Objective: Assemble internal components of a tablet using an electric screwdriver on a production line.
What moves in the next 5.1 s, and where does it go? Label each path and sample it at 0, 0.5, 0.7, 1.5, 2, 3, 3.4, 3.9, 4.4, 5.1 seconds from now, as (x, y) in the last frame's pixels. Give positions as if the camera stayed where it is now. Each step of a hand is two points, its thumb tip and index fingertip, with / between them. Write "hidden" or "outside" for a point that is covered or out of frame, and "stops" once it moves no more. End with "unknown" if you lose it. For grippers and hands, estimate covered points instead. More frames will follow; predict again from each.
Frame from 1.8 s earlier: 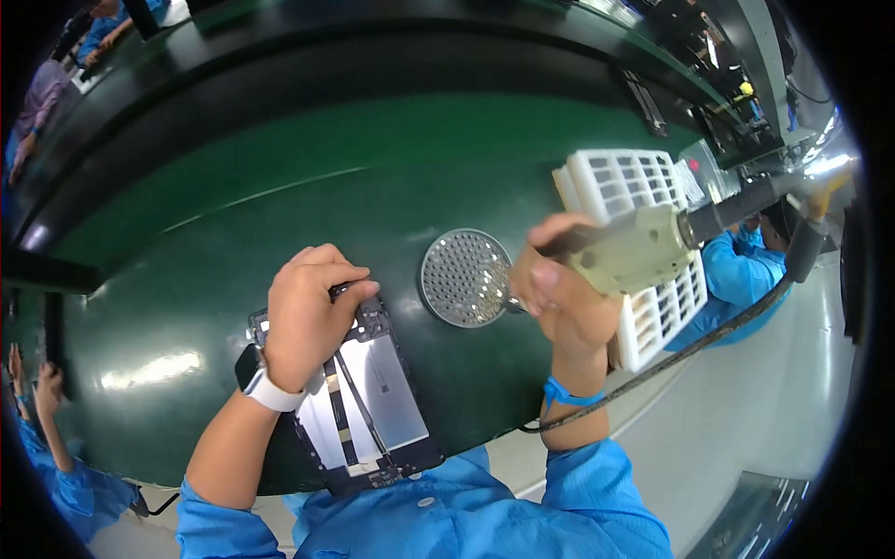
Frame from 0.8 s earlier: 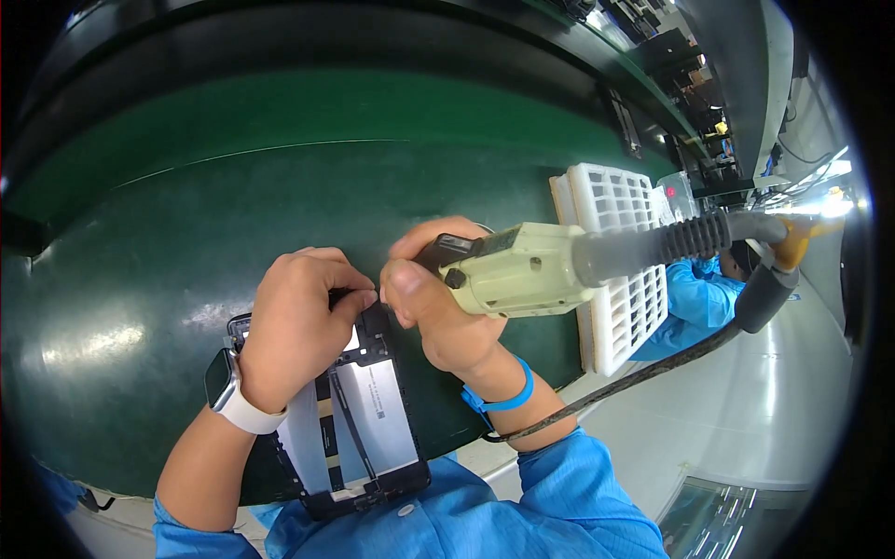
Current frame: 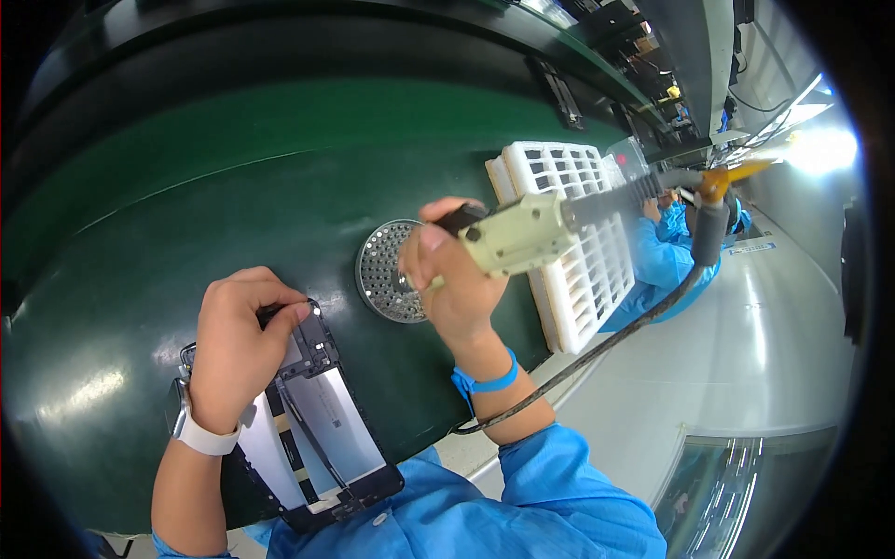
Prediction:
pale green electric screwdriver: (515, 235) (502, 261) (498, 263) (435, 316) (357, 333) (518, 220) (512, 226) (507, 244) (467, 247) (477, 232)
open black and silver tablet: (296, 419) (296, 419) (296, 419) (296, 419) (296, 419) (44, 410) hidden hidden hidden hidden
open black and silver tablet: (559, 92) (559, 92) (559, 92) (559, 92) (559, 92) (559, 92) (559, 92) (559, 92) (559, 92) (526, 72)
left hand: (296, 313)/(296, 301) (298, 310)/(298, 301) (299, 309)/(299, 300) (304, 307)/(307, 303) (290, 328)/(292, 313) (130, 450)/(108, 427) (101, 476)/(77, 451) (407, 114)/(419, 87) (502, 135)/(493, 92) (443, 59)/(444, 57)
right hand: (423, 233)/(431, 211) (403, 264)/(413, 241) (401, 267)/(410, 243) (304, 333)/(305, 306) (275, 349)/(275, 332) (463, 219)/(472, 198) (460, 229)/(475, 208) (453, 248)/(466, 215) (457, 266)/(450, 246) (472, 248)/(470, 229)

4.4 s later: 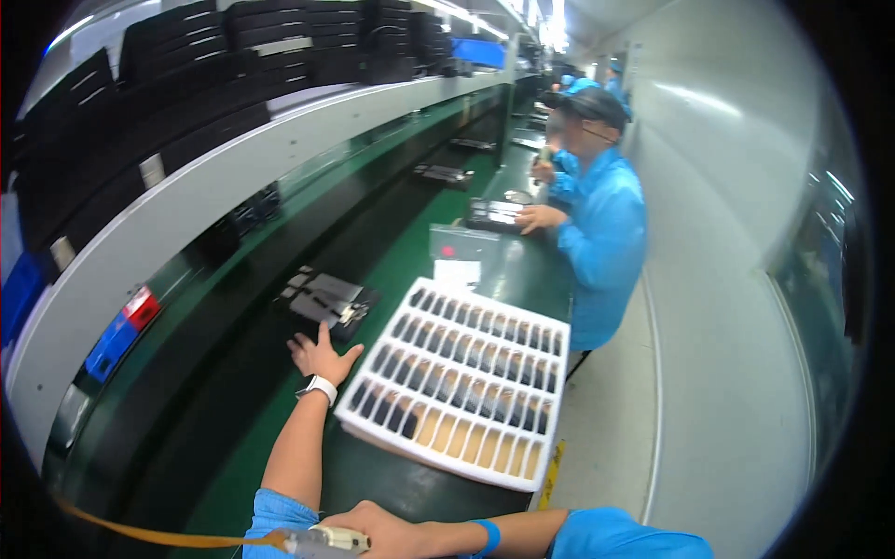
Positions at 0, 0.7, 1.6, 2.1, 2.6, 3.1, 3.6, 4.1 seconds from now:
pale green electric screwdriver: (336, 541) (331, 531) (339, 508) (340, 498) (332, 554) outside outside outside
open black and silver tablet: (326, 300) (284, 342) outside outside outside stops
left hand: (358, 346)/(321, 321) (254, 376)/(258, 363) outside outside outside (408, 417)/(401, 417) (404, 415)/(404, 414) (304, 464)/(302, 451)
right hand: outside/(327, 546) (330, 548)/(329, 530) (306, 530)/(302, 513) (310, 520)/(306, 505) outside outside outside outside

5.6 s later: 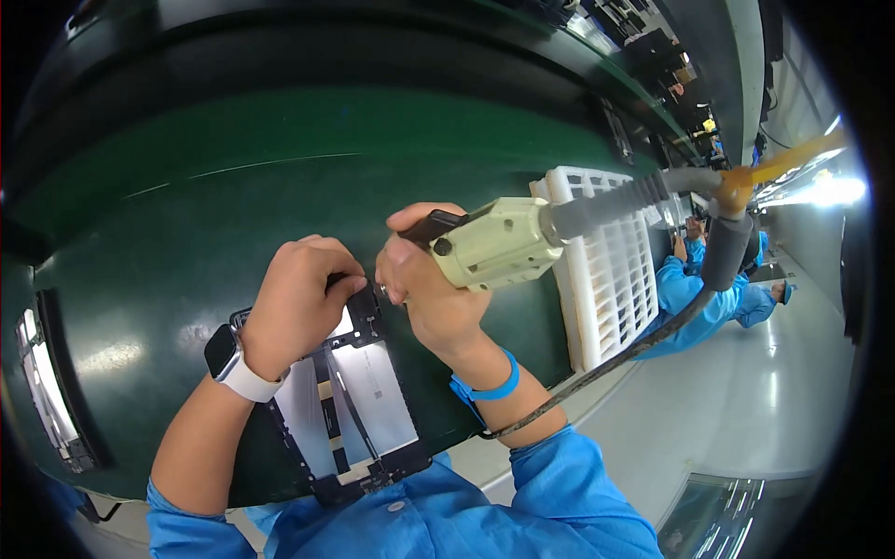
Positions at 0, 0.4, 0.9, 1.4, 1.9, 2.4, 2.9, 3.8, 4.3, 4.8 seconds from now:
pale green electric screwdriver: (495, 243) (483, 238) (584, 240) (560, 204) (551, 207) (550, 275) (487, 287) (580, 245) (573, 233) (572, 229)
open black and silver tablet: (340, 394) (340, 394) (340, 394) (340, 394) (340, 394) (340, 394) (340, 394) (286, 383) (49, 391) (29, 391)
left hand: (355, 282)/(356, 280) (354, 283)/(355, 281) (350, 283)/(352, 278) (351, 283)/(353, 277) (353, 284)/(355, 276) (356, 282)/(357, 280) (358, 282)/(359, 280) (383, 440)/(375, 409) (88, 400)/(82, 391) (61, 399)/(50, 373)
right hand: (397, 249)/(398, 218) (381, 247)/(389, 222) (468, 224)/(477, 197) (492, 187)/(502, 175) (481, 187)/(490, 177) (432, 267)/(442, 233) (371, 291)/(375, 262) (518, 232)/(521, 207) (522, 222)/(526, 201) (527, 220)/(529, 201)

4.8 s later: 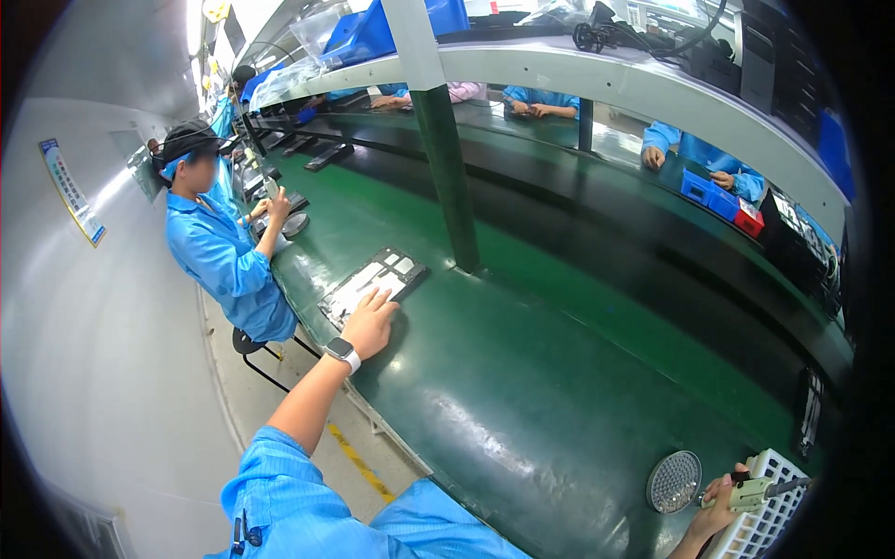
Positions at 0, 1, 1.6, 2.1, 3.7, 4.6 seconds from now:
left hand: (383, 322)/(396, 306) (565, 388)/(590, 381) (580, 405)/(606, 398) (576, 408)/(603, 401) unknown

